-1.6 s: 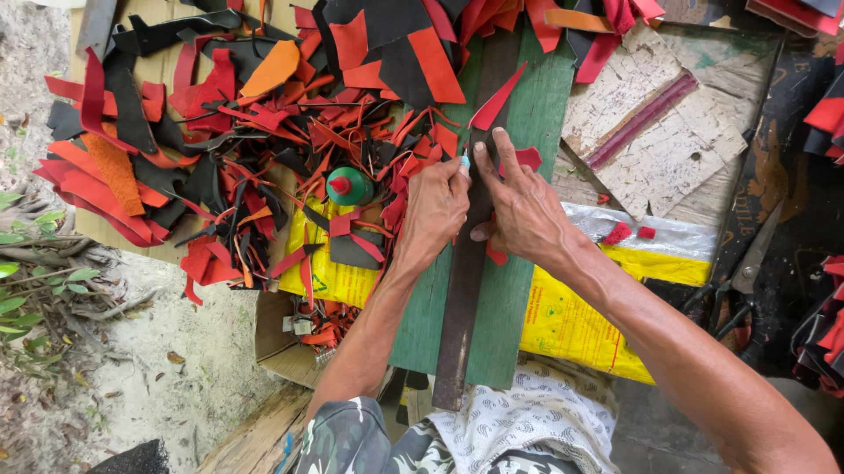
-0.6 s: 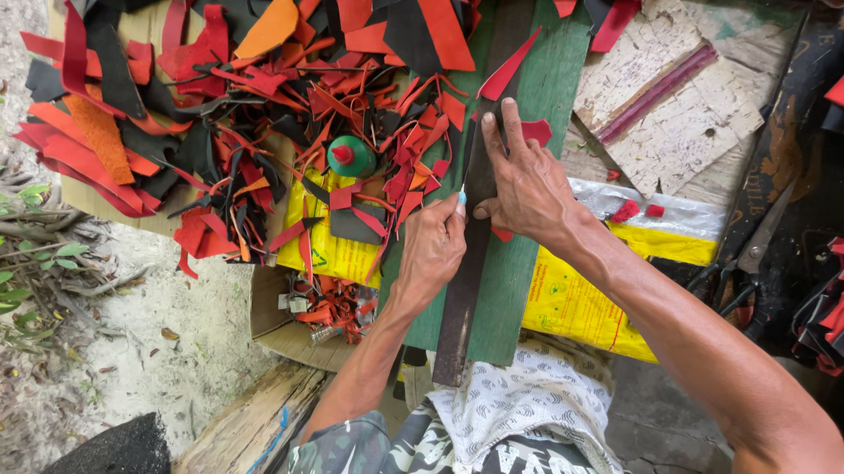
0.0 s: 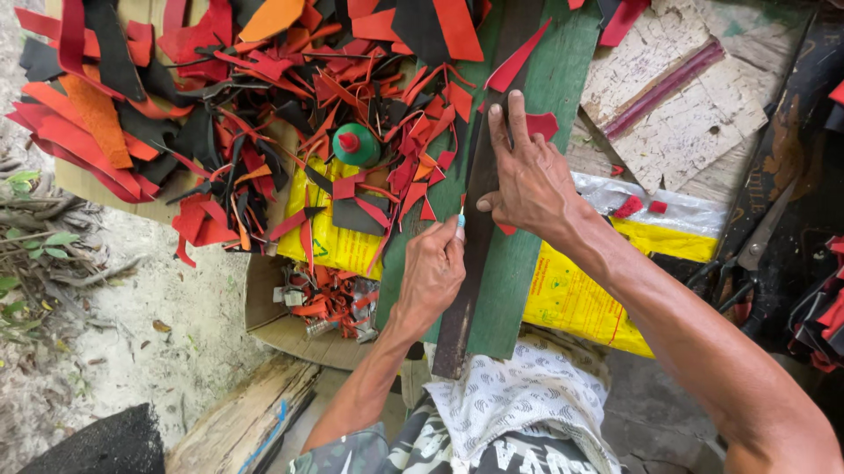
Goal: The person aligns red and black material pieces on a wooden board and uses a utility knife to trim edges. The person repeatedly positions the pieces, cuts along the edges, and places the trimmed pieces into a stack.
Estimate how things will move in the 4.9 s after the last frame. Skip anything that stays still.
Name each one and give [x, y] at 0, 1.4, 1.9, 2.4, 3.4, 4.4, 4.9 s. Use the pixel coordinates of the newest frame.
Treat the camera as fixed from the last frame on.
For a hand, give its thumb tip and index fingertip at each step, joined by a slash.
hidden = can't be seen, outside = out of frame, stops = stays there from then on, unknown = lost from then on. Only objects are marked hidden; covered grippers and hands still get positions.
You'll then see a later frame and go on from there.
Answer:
light blue utility knife: [460, 224] [460, 221] [460, 222] [457, 235] [473, 130] [475, 133] [466, 180]
left hand: [459, 234]/[461, 224] [460, 227]/[466, 217] [458, 232]/[462, 221] [456, 245]/[458, 241] [473, 140]/[480, 131] [473, 135]/[473, 146] [465, 186]/[464, 193]
right hand: [487, 210]/[502, 104] [487, 215]/[501, 108] [488, 215]/[501, 109] [487, 215]/[499, 108] [500, 210]/[497, 106] [493, 209]/[496, 110] [490, 208]/[479, 115]

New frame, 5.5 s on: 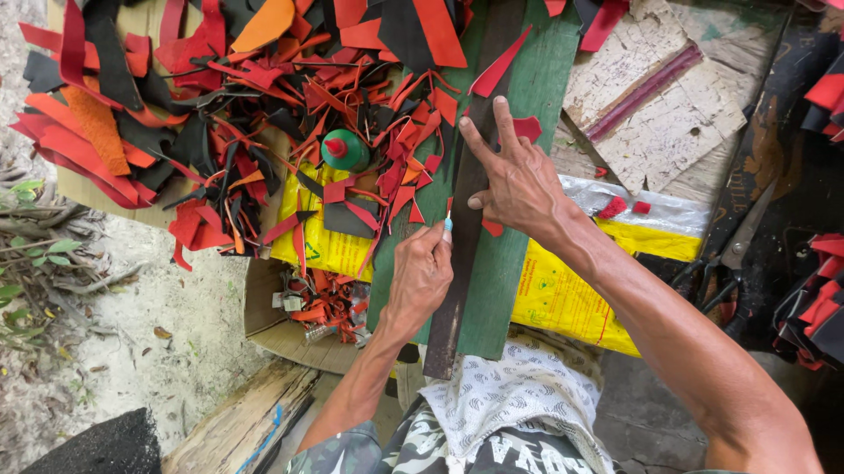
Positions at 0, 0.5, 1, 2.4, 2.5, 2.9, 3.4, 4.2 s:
light blue utility knife: [447, 226] [425, 213] [442, 161] [462, 134] stops
left hand: [444, 236]/[449, 222] [425, 219]/[423, 208] [453, 171]/[440, 184] [460, 141]/[462, 131] [460, 138]/[463, 135] [456, 141]/[458, 144] [458, 144]/[462, 136] [460, 140]/[455, 152]
right hand: [479, 211]/[463, 121] [478, 211]/[477, 108] [476, 208]/[491, 106] [481, 210]/[484, 111] stops

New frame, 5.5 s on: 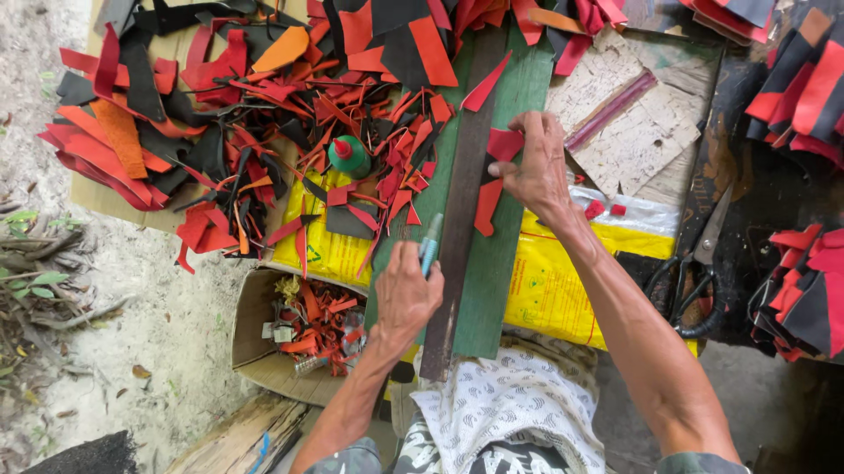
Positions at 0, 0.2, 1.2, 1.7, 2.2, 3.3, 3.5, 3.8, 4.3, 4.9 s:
light blue utility knife: [429, 250] [436, 258] [421, 241] [414, 241] [411, 243] [404, 256] [403, 258] [399, 259] [398, 254] [408, 247]
long dark metal ruler: [462, 204] [461, 203] [441, 198] [439, 190] stops
red, black and orange leather piece: [493, 176] [494, 172] [528, 171] [708, 179] [613, 163] [636, 162] [629, 165] stops
left hand: [445, 266]/[422, 247] [466, 280]/[429, 249] [439, 251]/[415, 222] [436, 250]/[410, 222] [435, 248]/[409, 219] [428, 262]/[402, 234] [427, 263]/[402, 235] [424, 265]/[399, 235] [423, 262]/[400, 232] [431, 252]/[407, 223]
right hand: [496, 166]/[516, 125] [515, 139]/[527, 114] [560, 152]/[573, 144] [746, 156]/[770, 142] [652, 155]/[665, 142] [620, 180]/[666, 147] [582, 204]/[643, 154] [575, 206]/[642, 151] [605, 190]/[667, 147] [612, 185]/[662, 167]

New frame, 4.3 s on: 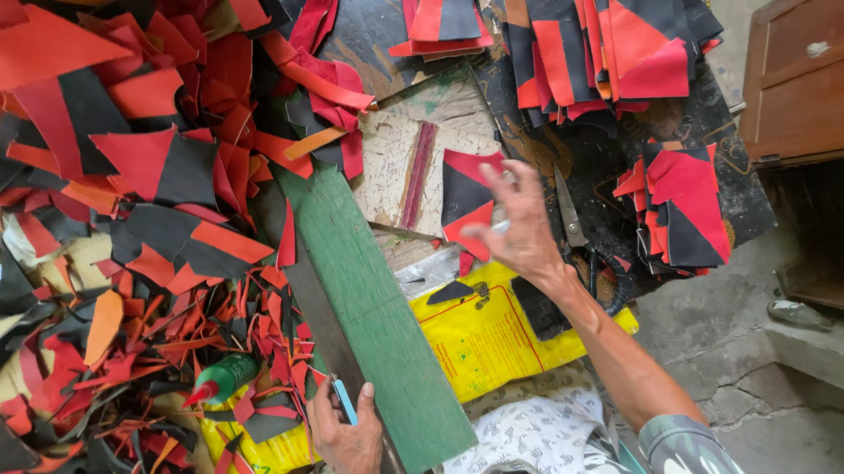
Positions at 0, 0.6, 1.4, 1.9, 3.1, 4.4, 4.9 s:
light blue utility knife: [343, 399] [343, 394] [345, 380] [347, 389] [366, 395] [352, 406] [351, 407]
red, black and orange leather piece: [470, 198] [468, 191] [620, 32] [620, 39] stops
black leather piece with red triangle: [165, 167] [165, 167] [165, 167] [165, 167] [357, 179] [380, 192] [467, 195]
left hand: [370, 387]/[331, 378] [367, 381]/[328, 373] [370, 369]/[333, 362] [383, 387]/[336, 384] [388, 389]/[360, 394] [377, 399]/[349, 405] [378, 401]/[350, 405]
right hand: [468, 230]/[486, 169] [472, 216]/[498, 179] [657, 21]/outside [469, 182]/[463, 173] [419, 293]/[416, 295] [400, 168]/[407, 146] [504, 171]/[508, 158]

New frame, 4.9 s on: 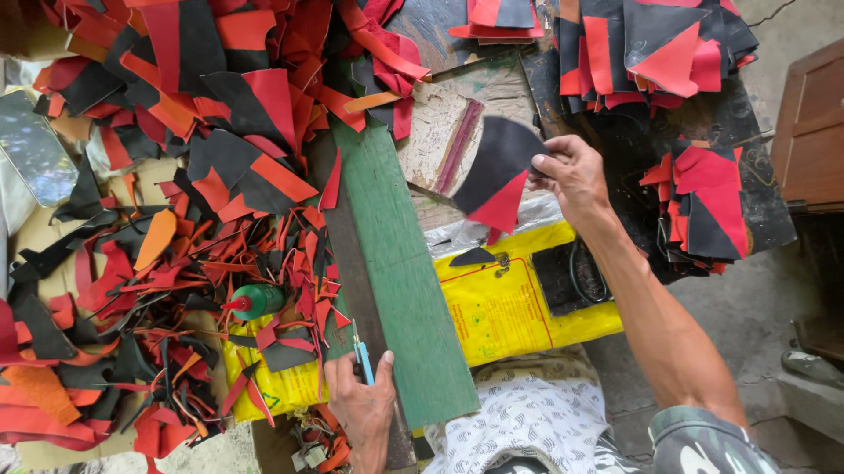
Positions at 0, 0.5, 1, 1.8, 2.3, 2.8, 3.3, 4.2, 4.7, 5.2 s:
light blue utility knife: [363, 358] [362, 360] [364, 358] [362, 364] [362, 365] [357, 362] [367, 349] [391, 393] stops
black leather piece with red triangle: [500, 175] [474, 177] [474, 177] [511, 148] [509, 156] stops
left hand: [389, 357]/[362, 357] [390, 357]/[361, 357] [389, 357]/[362, 357] [390, 360]/[362, 363] [389, 362]/[361, 362] [377, 361]/[356, 360] [370, 343]/[344, 333] [484, 178]/[472, 166] [484, 193]/[476, 171] [480, 194]/[475, 166]
right hand: [538, 157]/[543, 146] [515, 187]/[537, 148] [497, 155]/[508, 107] [523, 152]/[532, 145] [536, 152]/[550, 122] [534, 152]/[549, 129] [538, 153]/[542, 130] [529, 178]/[532, 139] [529, 188]/[528, 139] [528, 205]/[526, 137]

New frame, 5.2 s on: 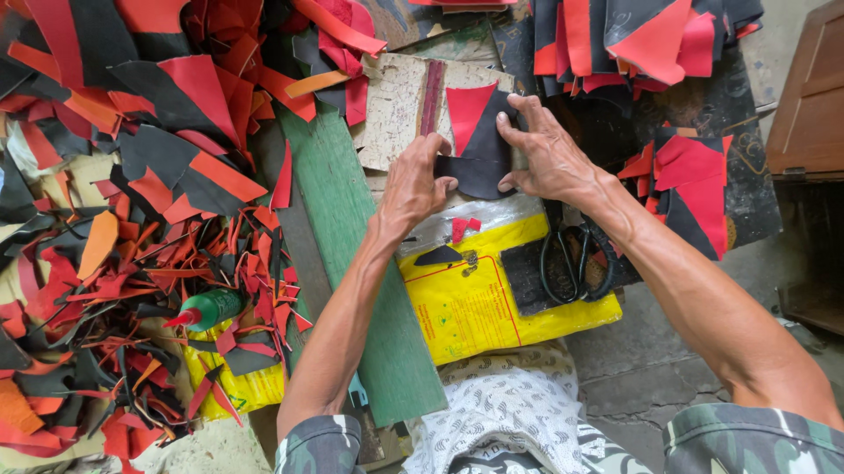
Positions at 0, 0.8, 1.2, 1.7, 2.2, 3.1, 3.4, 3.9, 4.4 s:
left hand: [450, 182]/[443, 152] [448, 183]/[441, 149] [450, 176]/[438, 146] [461, 167]/[443, 144] [453, 165]/[445, 146] [451, 163]/[441, 139] [449, 160]/[439, 137] [447, 152]/[450, 145] [448, 166]/[445, 146]
right hand: [502, 191]/[499, 117] [506, 196]/[500, 119] [504, 190]/[495, 115] [504, 193]/[510, 94] [501, 190]/[503, 106] [504, 183]/[503, 110] [511, 156]/[499, 120] [522, 144]/[497, 119] [517, 154]/[498, 117]

